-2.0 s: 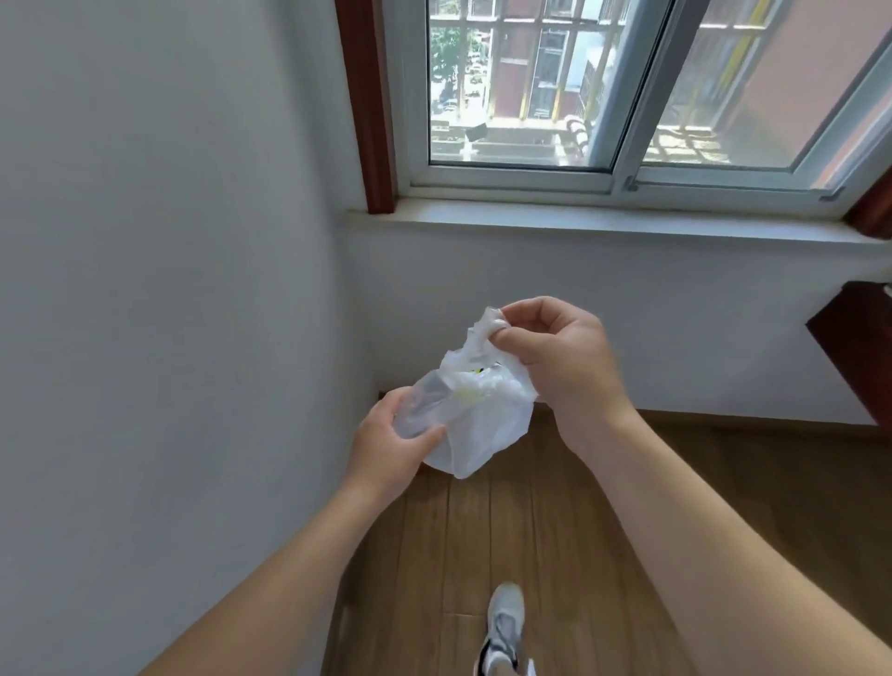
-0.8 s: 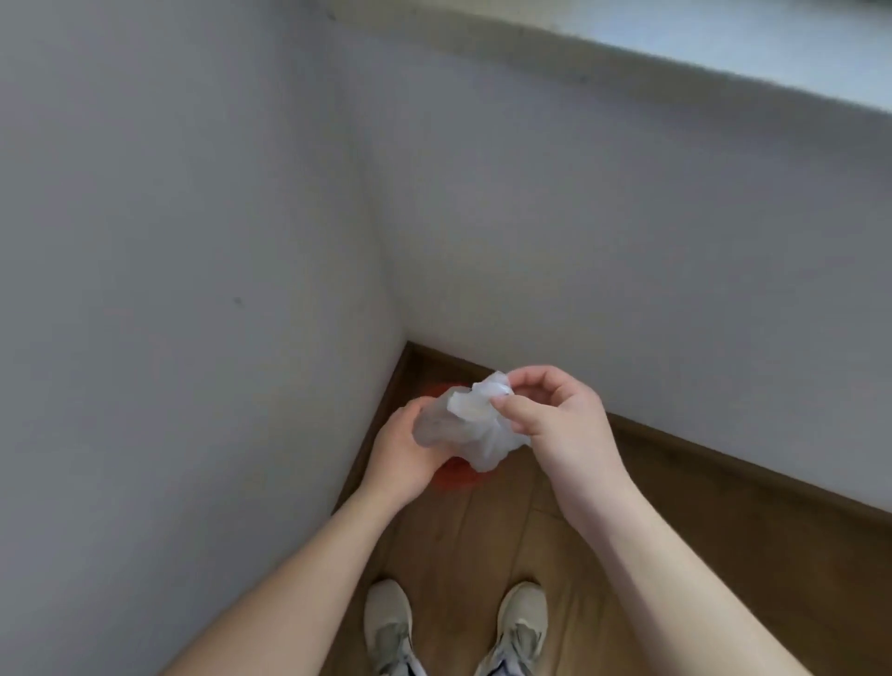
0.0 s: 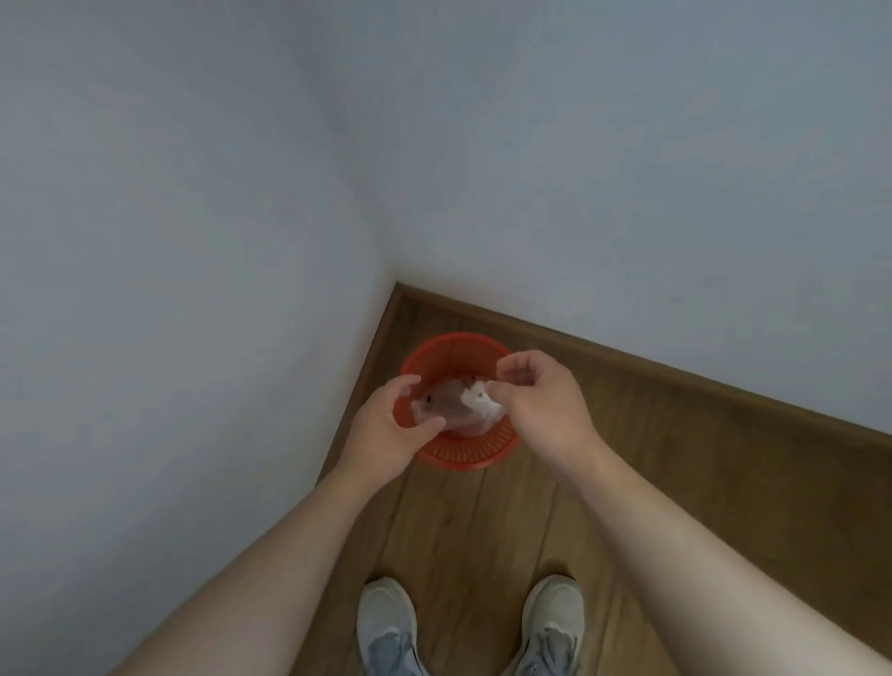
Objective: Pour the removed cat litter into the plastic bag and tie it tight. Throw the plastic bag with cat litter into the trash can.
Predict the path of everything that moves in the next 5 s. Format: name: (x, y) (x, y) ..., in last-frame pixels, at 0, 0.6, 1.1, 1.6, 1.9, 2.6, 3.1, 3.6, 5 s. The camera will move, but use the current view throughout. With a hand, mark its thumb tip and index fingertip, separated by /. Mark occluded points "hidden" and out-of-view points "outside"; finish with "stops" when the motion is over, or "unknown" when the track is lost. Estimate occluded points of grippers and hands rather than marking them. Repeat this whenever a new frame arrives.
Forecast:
left hand: (442, 417)/(421, 375) (451, 425)/(422, 360) (687, 443)/(575, 290) unknown
right hand: (486, 381)/(494, 363) (558, 401)/(572, 357) outside unknown

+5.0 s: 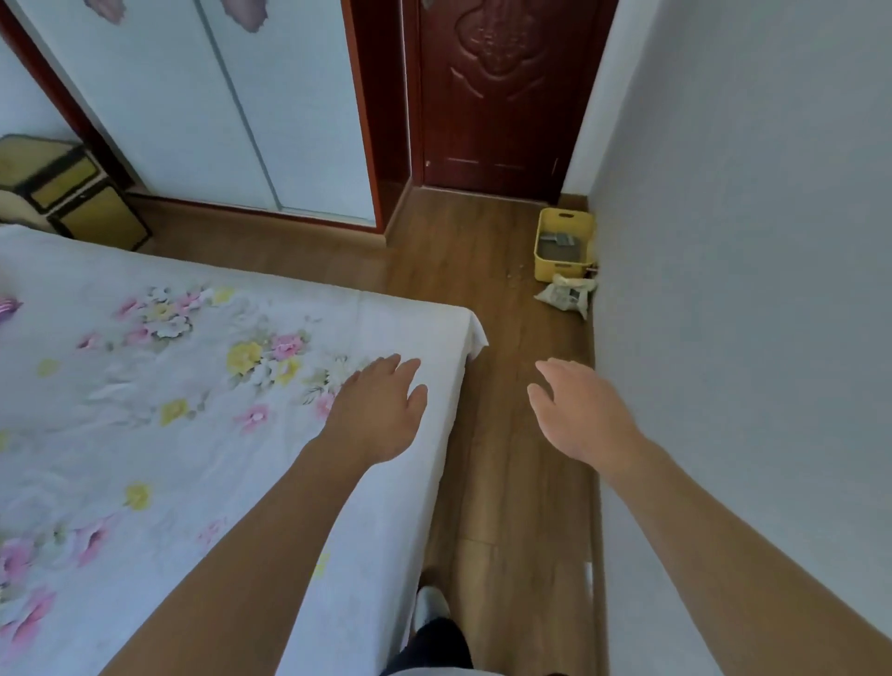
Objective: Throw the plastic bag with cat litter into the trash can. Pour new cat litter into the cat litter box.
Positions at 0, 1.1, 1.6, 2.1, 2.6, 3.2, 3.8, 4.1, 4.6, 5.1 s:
left hand: (420, 383)/(415, 355) (526, 161)/(519, 153) (554, 106)/(553, 102) (580, 75)/(578, 73) (601, 65)/(609, 68) (617, 113)/(629, 116) (574, 250)/(586, 249) (567, 273)/(578, 273) (556, 281)/(562, 283) (549, 288)/(552, 290)
right hand: (532, 379)/(537, 356) (592, 164)/(592, 173) (611, 110)/(617, 116) (628, 80)/(631, 91) (633, 75)/(642, 85) (637, 128)/(641, 141) (588, 258)/(594, 264) (582, 279)/(591, 279) (586, 289)/(588, 282) (576, 298)/(575, 289)

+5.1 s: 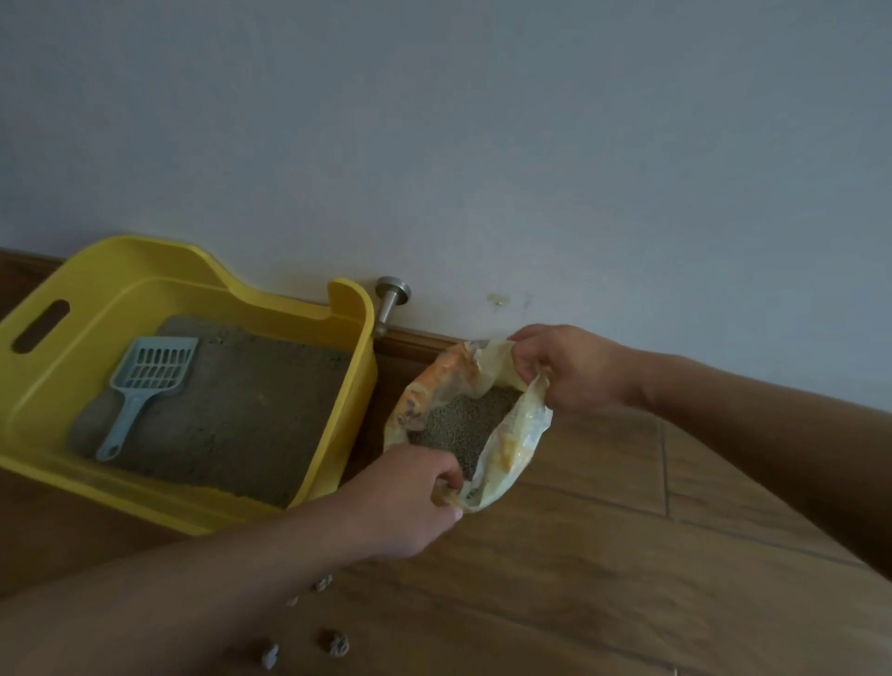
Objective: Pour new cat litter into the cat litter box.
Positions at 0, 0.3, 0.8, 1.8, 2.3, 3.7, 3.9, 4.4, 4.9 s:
open cat litter package: (468, 421) (479, 426) (491, 431) (342, 364) (319, 372) (299, 385) stops
left hand: (470, 498)/(468, 478) (465, 495)/(464, 479) (459, 490)/(455, 496) (274, 431)/(276, 406) (251, 443)/(250, 425) (219, 458)/(224, 451) (219, 459)/(226, 445) (223, 461)/(232, 446) (233, 472)/(245, 453)
right hand: (550, 393)/(536, 385) (558, 409)/(550, 398) (560, 394)/(555, 382) (313, 296)/(226, 264) (198, 294)/(116, 229) (136, 301)/(95, 269) (135, 307)/(98, 277) (138, 309)/(97, 281) (148, 326)/(106, 297)

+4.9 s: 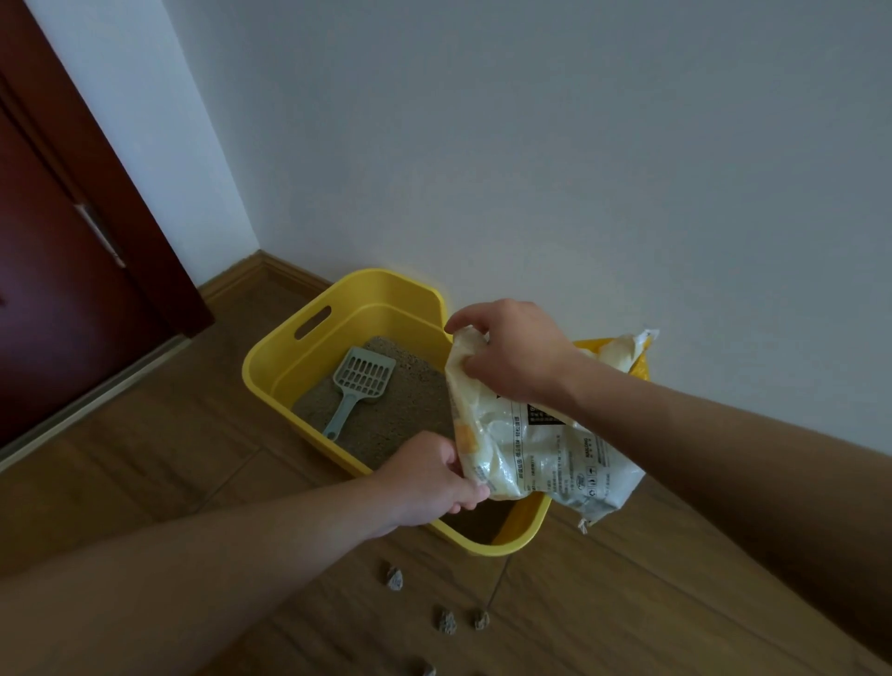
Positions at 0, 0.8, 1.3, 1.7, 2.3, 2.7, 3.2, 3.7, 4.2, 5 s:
open cat litter package: (541, 432) (578, 424) (594, 418) (605, 415) (634, 397) (676, 395) (744, 405) (803, 426) (770, 483) (722, 532)
left hand: (488, 489)/(488, 475) (514, 480)/(519, 451) (527, 466)/(524, 444) (529, 467)/(532, 444) (546, 456)/(551, 418) (571, 438)/(581, 406) (628, 425)/(626, 411) (695, 434)/(702, 426) (674, 481)/(692, 475) (631, 505)/(674, 502)
right hand: (476, 354)/(445, 324) (534, 337)/(509, 298) (566, 325)/(551, 280) (583, 323)/(566, 274) (633, 283)/(624, 225) (711, 286)/(730, 224) (828, 335)/(871, 297) outside (846, 497)/(890, 484) (805, 586)/(802, 553)

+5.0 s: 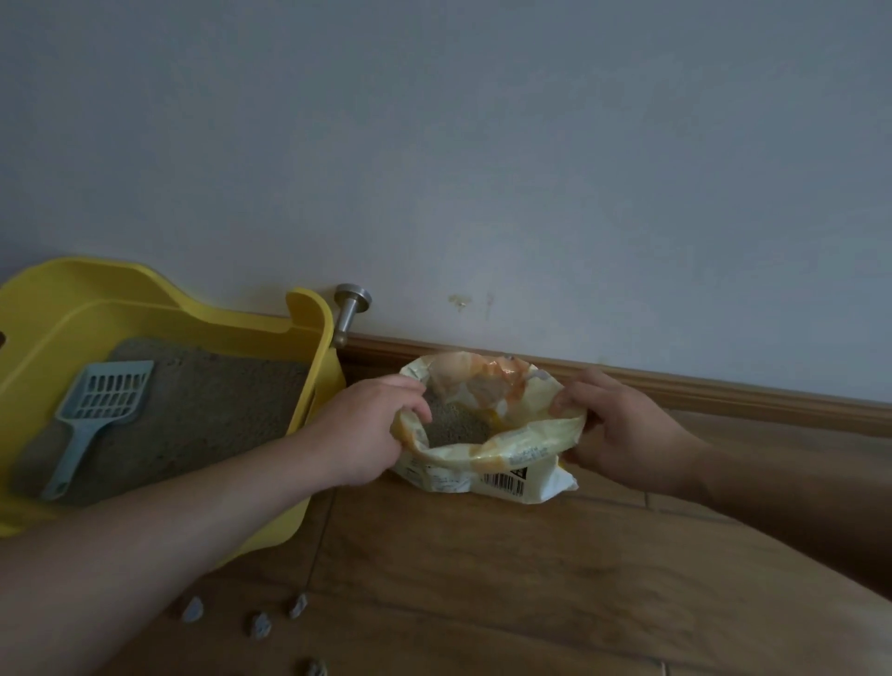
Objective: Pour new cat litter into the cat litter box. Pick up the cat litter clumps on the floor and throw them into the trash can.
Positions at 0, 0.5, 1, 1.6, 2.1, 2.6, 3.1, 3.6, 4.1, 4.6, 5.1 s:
open cat litter package: (485, 429) (477, 413) (477, 405) (454, 412) stops
gray litter clump: hidden hidden hidden outside outside outside outside outside outside (232, 643) (248, 624)
gray litter clump: (316, 668) (316, 668) (316, 668) (316, 668) (316, 668) (316, 668) (316, 668) (316, 668) (319, 672) (326, 624) (316, 600)
left hand: (393, 438)/(436, 418) (399, 444)/(413, 438) (404, 442)/(424, 418) (359, 416)/(363, 367) (151, 378)/(191, 335) outside/(42, 500) (25, 639)/(63, 579) outside/(201, 661) outside/(266, 655) (246, 656)/(242, 640) (266, 629)/(275, 588)
right hand: (563, 450)/(552, 421) (567, 457)/(541, 410) (562, 445)/(545, 405) (496, 433)/(480, 390) (290, 385)/(284, 354) (18, 556)/(53, 496) (106, 645)/(112, 593) outside/(264, 646) outside/(295, 658) (293, 654)/(298, 628) (295, 617)/(285, 586)

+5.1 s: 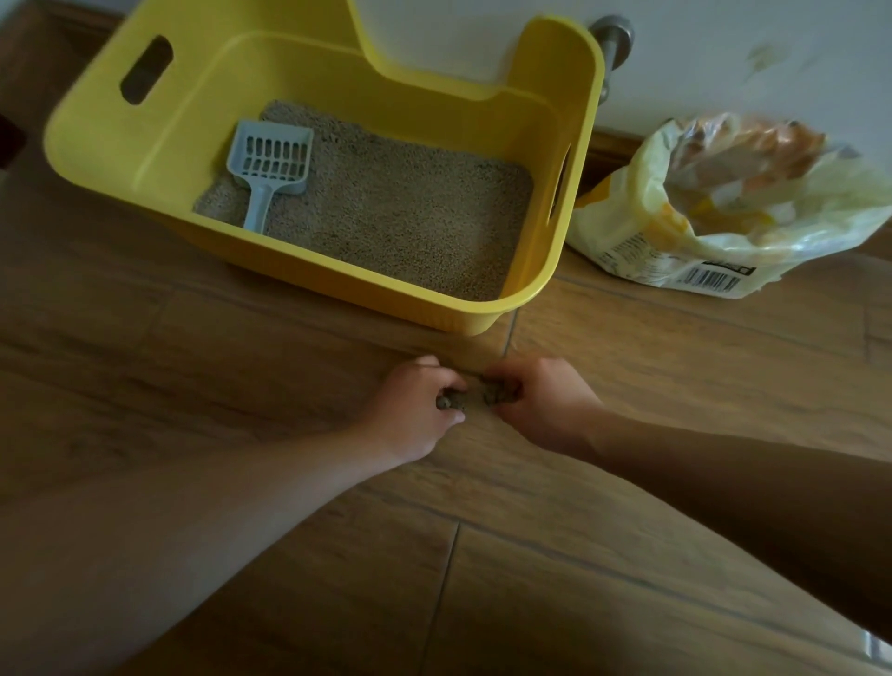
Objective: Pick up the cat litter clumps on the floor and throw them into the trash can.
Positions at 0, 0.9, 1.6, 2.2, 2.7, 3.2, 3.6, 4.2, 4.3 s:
gray litter clump: hidden hidden (332, 379) (325, 384) (314, 388) (308, 381) (219, 392) hidden hidden
gray litter clump: (446, 401) (365, 392) (341, 379) (334, 383) (324, 388) (321, 382) (242, 388) hidden hidden
gray litter clump: (492, 396) (443, 389) (388, 369) (371, 374) (379, 384) (392, 388) (398, 391) hidden hidden
gray litter clump: (442, 403) (356, 391) (331, 378) (323, 384) (313, 388) (307, 384) (223, 395) hidden hidden
gray litter clump: (506, 393) (456, 389) (401, 371) (388, 376) (396, 383) (408, 385) (421, 387) hidden hidden
left hand: (469, 407)/(469, 375) (383, 399)/(384, 384) (356, 380)/(351, 372) (349, 386)/(342, 380) (344, 394)/(339, 384) (342, 394)/(340, 375) (266, 397)/(262, 361) unknown
right hand: (498, 401)/(479, 375) (437, 398)/(432, 387) (374, 379)/(378, 351) (366, 385)/(361, 366) (367, 396)/(364, 369) (380, 408)/(375, 371) (378, 414)/(379, 357) unknown

